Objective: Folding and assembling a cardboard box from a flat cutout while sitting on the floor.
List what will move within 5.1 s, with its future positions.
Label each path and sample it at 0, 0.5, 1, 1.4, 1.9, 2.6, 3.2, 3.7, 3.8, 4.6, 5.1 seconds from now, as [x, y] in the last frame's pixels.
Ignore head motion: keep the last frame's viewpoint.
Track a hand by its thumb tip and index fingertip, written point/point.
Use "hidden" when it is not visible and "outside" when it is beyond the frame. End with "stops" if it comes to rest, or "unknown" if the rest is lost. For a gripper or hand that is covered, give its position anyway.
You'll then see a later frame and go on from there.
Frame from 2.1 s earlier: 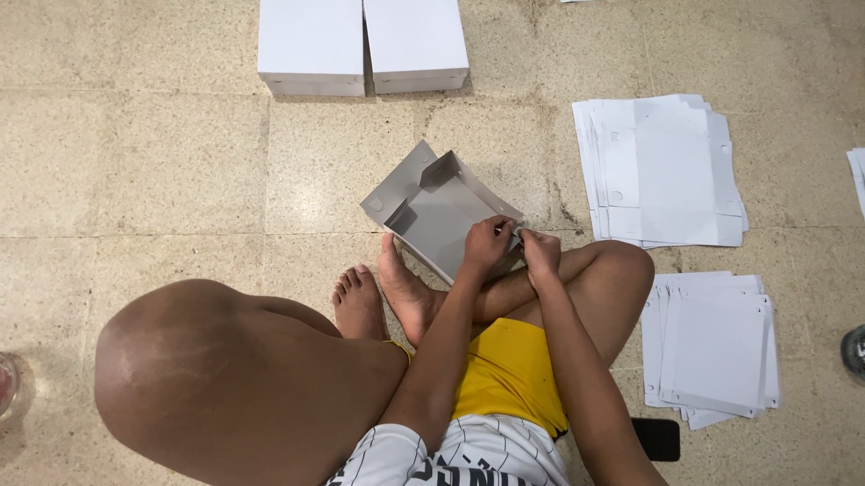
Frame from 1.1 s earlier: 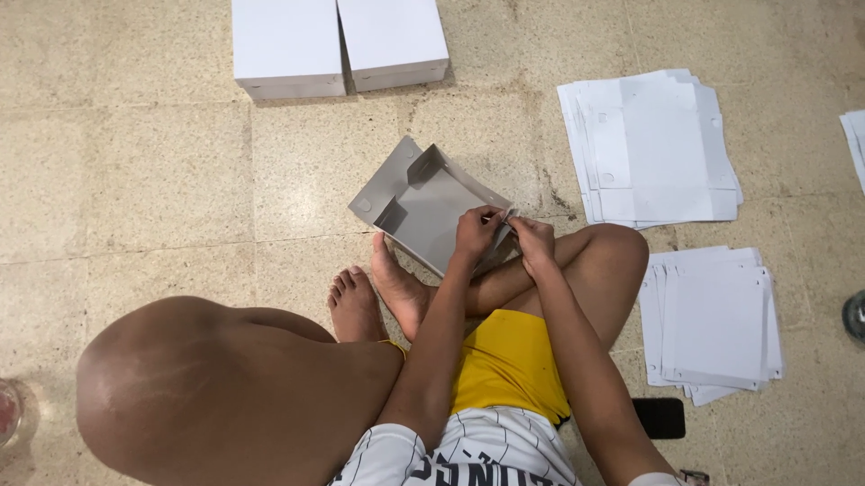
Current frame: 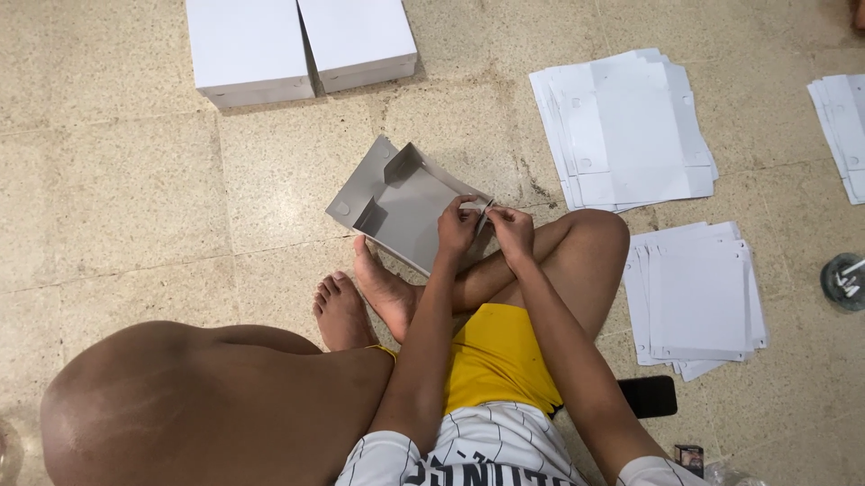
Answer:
grey and white folded cardboard box: [414, 208] [410, 210] [421, 199] [458, 159] [461, 176] [445, 186] [448, 187] [445, 177] stops
left hand: [475, 210]/[474, 199] [473, 214]/[482, 207] [483, 226]/[488, 215] [486, 209]/[479, 202] [444, 218]/[442, 216] [487, 221]/[482, 218] [494, 214]/[489, 223] [491, 219]/[485, 227] [486, 219]/[485, 226] [492, 214]/[490, 219] [490, 214]/[486, 217]
right hand: [487, 208]/[488, 209] [481, 218]/[482, 206] [495, 211]/[498, 204] [495, 205]/[490, 196] [498, 204]/[539, 199] [493, 199]/[496, 195] [497, 205]/[511, 219] [491, 208]/[494, 216] stops

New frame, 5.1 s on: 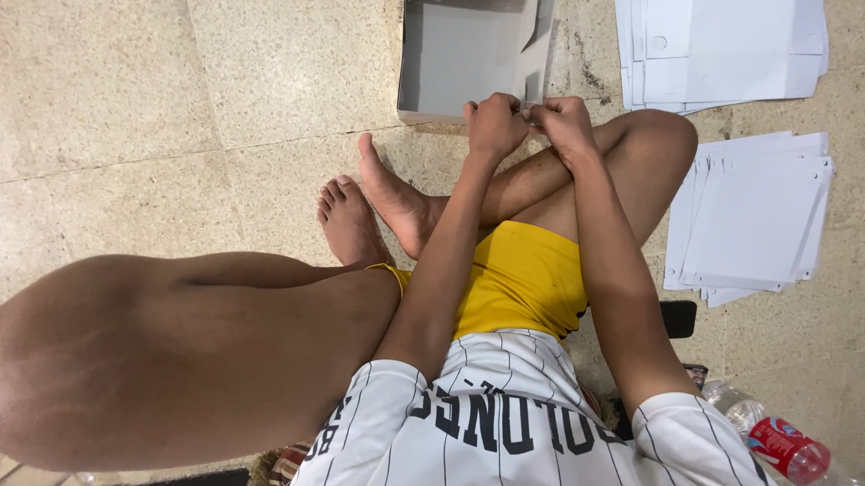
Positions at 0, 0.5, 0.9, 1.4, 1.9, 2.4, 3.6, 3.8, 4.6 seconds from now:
grey and white folded cardboard box: [469, 58] [470, 56] [471, 54] [466, 55] [467, 52] [514, 55] [459, 97] [454, 99] [452, 99]
left hand: [525, 113]/[520, 117] [526, 113]/[519, 103] [531, 114]/[525, 99] [527, 115]/[525, 109] [525, 121]/[520, 117] [519, 131]/[517, 131] [528, 105]/[523, 111] [521, 104]/[527, 93] [524, 106]/[533, 91]
right hand: [524, 108]/[524, 114] [523, 110]/[520, 110] [530, 103]/[525, 109] [535, 107]/[522, 105] [543, 108]/[526, 104] [574, 105]/[631, 73] [535, 92]/[532, 103] [537, 91]/[533, 101] [534, 99]/[534, 106]

